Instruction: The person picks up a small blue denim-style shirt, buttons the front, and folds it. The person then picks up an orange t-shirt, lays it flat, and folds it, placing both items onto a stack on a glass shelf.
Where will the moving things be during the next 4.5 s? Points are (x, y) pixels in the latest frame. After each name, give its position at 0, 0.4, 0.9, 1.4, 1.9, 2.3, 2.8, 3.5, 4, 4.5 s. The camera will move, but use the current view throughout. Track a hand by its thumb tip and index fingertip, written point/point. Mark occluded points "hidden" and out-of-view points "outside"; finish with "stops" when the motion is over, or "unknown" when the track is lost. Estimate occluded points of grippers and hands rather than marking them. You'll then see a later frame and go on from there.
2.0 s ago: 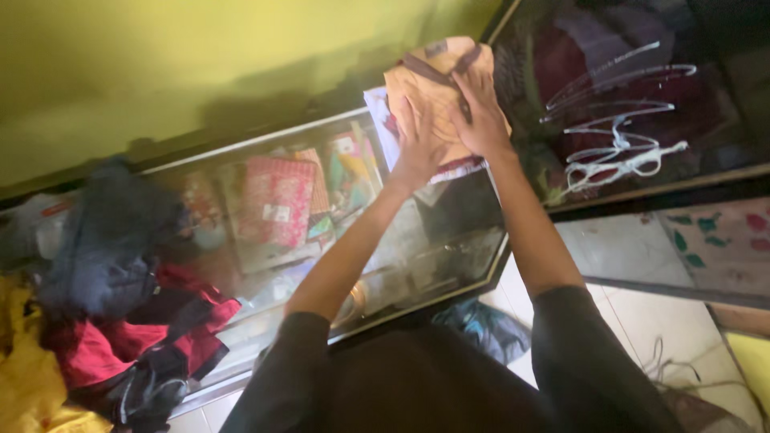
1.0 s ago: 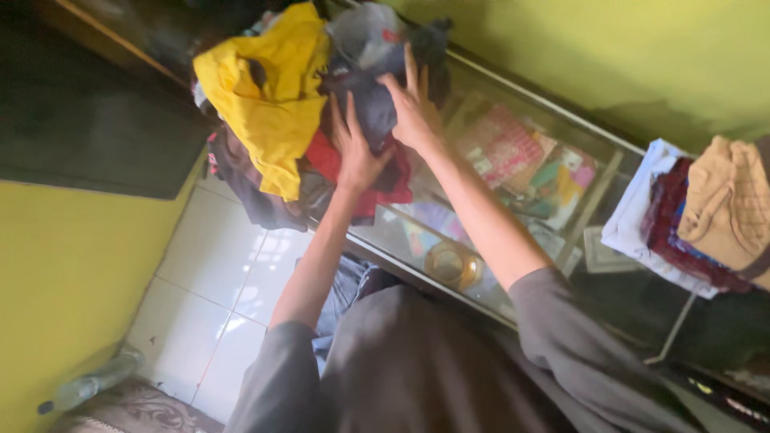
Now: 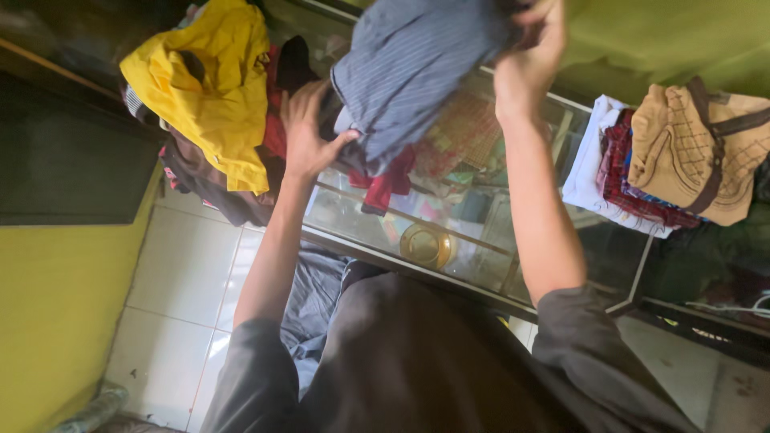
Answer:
small blue denim-style shirt: (409, 72) (509, 98) (486, 97) (385, 122) (435, 128) (448, 118) (466, 164) (504, 203) (491, 201) (528, 210)
orange t-shirt: hidden (326, 34) (400, 60) (407, 64) (413, 68) (427, 77) (444, 89) (446, 103) (274, 54) (314, 70)
red and black jacket: (349, 162) (349, 124) (259, 84) (359, 78) stops
black garment: (313, 179) (313, 179) (313, 179) (313, 179) (313, 179) (346, 140) (254, 121) (324, 165) stops
left hand: (359, 137)/(326, 87) (401, 144)/(368, 94) (219, 85)/(183, 33) (388, 169)/(375, 129) (395, 196)/(381, 146) (351, 141)/(341, 128) (145, 64)/(138, 56) (429, 130)/(419, 97) (299, 92)/(229, 49) (562, 284)/(602, 169)
right hand: (500, 24)/(520, 19) (526, 58)/(527, 38) (494, 57)/(486, 52) (465, 76)/(438, 78) (482, 82)/(483, 75) (518, 103)/(510, 97) (560, 121)/(567, 109) (611, 175)/(619, 163) (604, 171)/(582, 158) (671, 225)/(634, 182)

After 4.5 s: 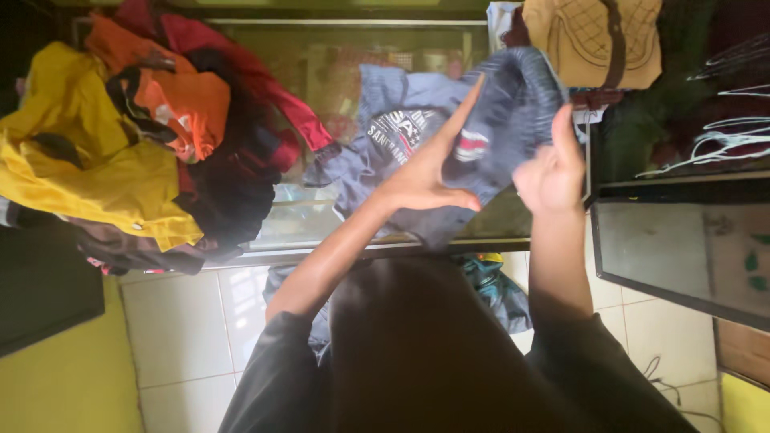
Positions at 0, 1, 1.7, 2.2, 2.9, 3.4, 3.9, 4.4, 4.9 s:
small blue denim-style shirt: (439, 150) (399, 122) (382, 117) (393, 118) (394, 155) (396, 156) (395, 166) (396, 174) (397, 179)
left hand: (487, 213)/(481, 84) (377, 83)/(355, 32) (354, 214)/(363, 182) (346, 186)/(345, 183) (364, 156)/(369, 148) (384, 119)/(378, 112) (384, 130)/(384, 117) (386, 139)/(380, 130) (396, 147)/(395, 139)
right hand: (566, 113)/(524, 83) (491, 106)/(506, 82) (431, 125)/(426, 101) (389, 216)/(396, 198) (411, 142)/(420, 130) (408, 119)/(418, 119) (394, 132)/(416, 122) (431, 129)/(431, 126) (415, 146)/(412, 143)

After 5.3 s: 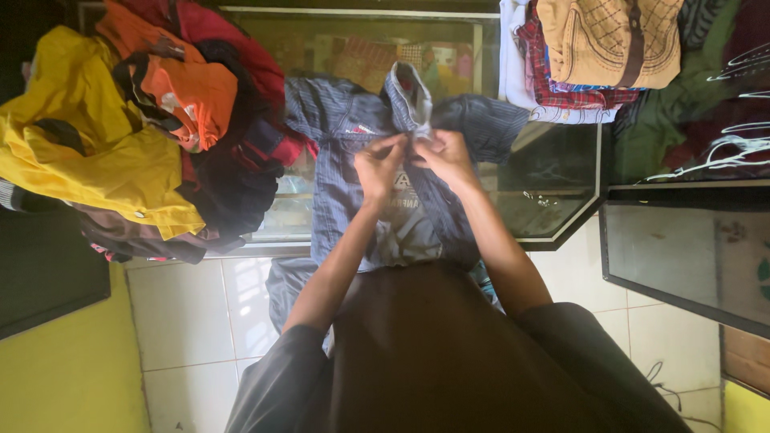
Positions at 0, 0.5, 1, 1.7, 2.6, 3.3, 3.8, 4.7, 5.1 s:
left hand: (402, 141)/(400, 135) (401, 140)/(399, 132) (402, 143)/(401, 132) (402, 142)/(401, 135) (408, 151)/(414, 133) (396, 158)/(403, 144) (432, 154)/(428, 137) (425, 154)/(424, 142) (420, 154)/(422, 142)
right hand: (415, 142)/(412, 136) (410, 138)/(408, 138) (413, 141)/(413, 148) (411, 138)/(411, 138) (414, 125)/(420, 125) (415, 125)/(421, 123) (433, 144)/(434, 137) (430, 151)/(429, 141) (427, 157)/(423, 144)

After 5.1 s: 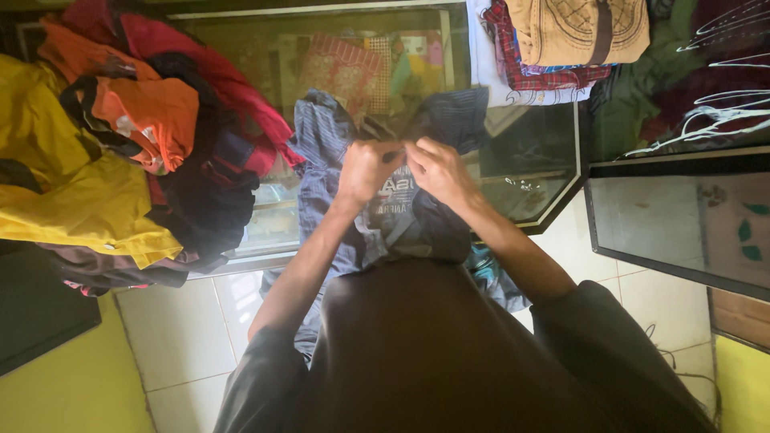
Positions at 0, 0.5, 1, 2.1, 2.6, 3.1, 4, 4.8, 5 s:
small blue denim-style shirt: (387, 186) (389, 187) (382, 174) stops
left hand: (401, 155)/(403, 142) (403, 153)/(405, 138) (394, 141)/(383, 122) (398, 140)/(396, 137) (399, 139)/(396, 131) (399, 138)/(398, 133) (394, 141)/(392, 136) (393, 124)/(399, 103) (404, 127)/(410, 112)
right hand: (409, 157)/(404, 145) (416, 142)/(412, 131) (411, 98)/(413, 89) (409, 135)/(412, 127) (409, 139)/(412, 132) (406, 138)/(410, 130) (405, 139)/(407, 130) (408, 133)/(412, 122) (415, 126)/(417, 116)

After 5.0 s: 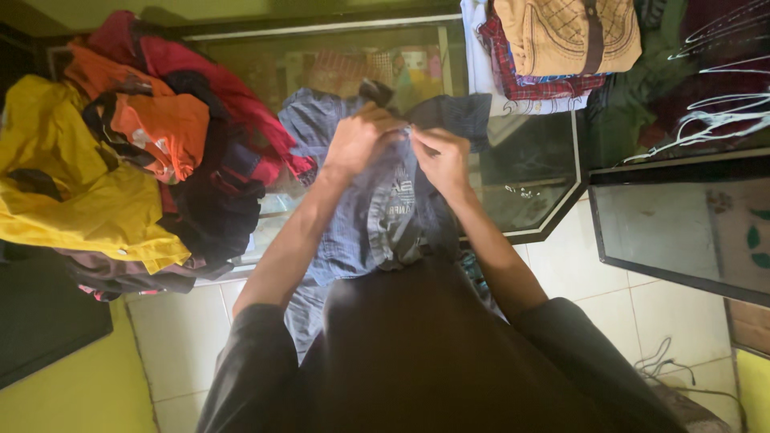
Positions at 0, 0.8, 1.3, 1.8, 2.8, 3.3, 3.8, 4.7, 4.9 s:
left hand: (400, 138)/(405, 122) (400, 177)/(394, 163) (405, 182)/(401, 168) (404, 178)/(399, 172) (398, 175)/(402, 170) (401, 167)/(405, 165) (405, 166)/(409, 162) (406, 167)/(417, 145) (407, 166)/(409, 159)
right hand: (411, 136)/(412, 126) (410, 178)/(427, 160) (407, 187)/(418, 171) (417, 181)/(414, 173) (409, 174)/(414, 168) (411, 172)/(418, 163) (414, 170)/(424, 163) (419, 168)/(423, 157) (422, 169)/(424, 159)

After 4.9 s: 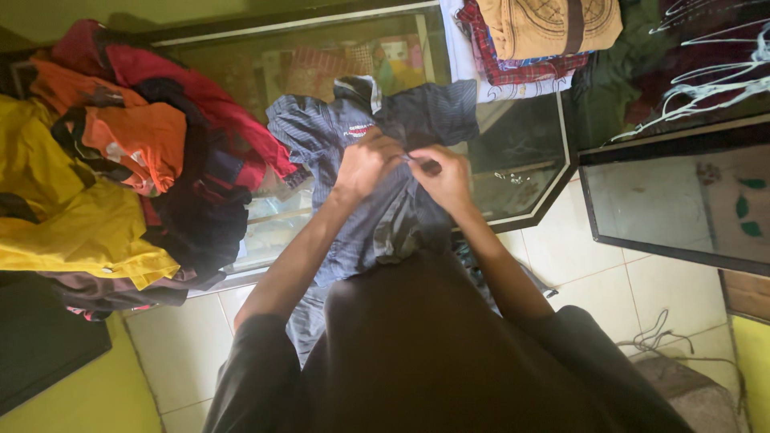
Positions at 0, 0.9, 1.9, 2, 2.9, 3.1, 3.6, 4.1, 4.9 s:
left hand: (397, 161)/(398, 154) (396, 155)/(390, 147) (395, 158)/(395, 147) (396, 161)/(396, 151) (397, 160)/(399, 150) (397, 164)/(400, 155) (398, 152)/(399, 144) (418, 188)/(413, 177) (402, 187)/(398, 180)
right hand: (412, 163)/(414, 153) (402, 152)/(401, 143) (406, 158)/(406, 145) (405, 161)/(405, 148) (405, 162)/(408, 158) (409, 160)/(414, 159) (416, 146)/(414, 138) (412, 149)/(415, 128) (411, 194)/(429, 183)

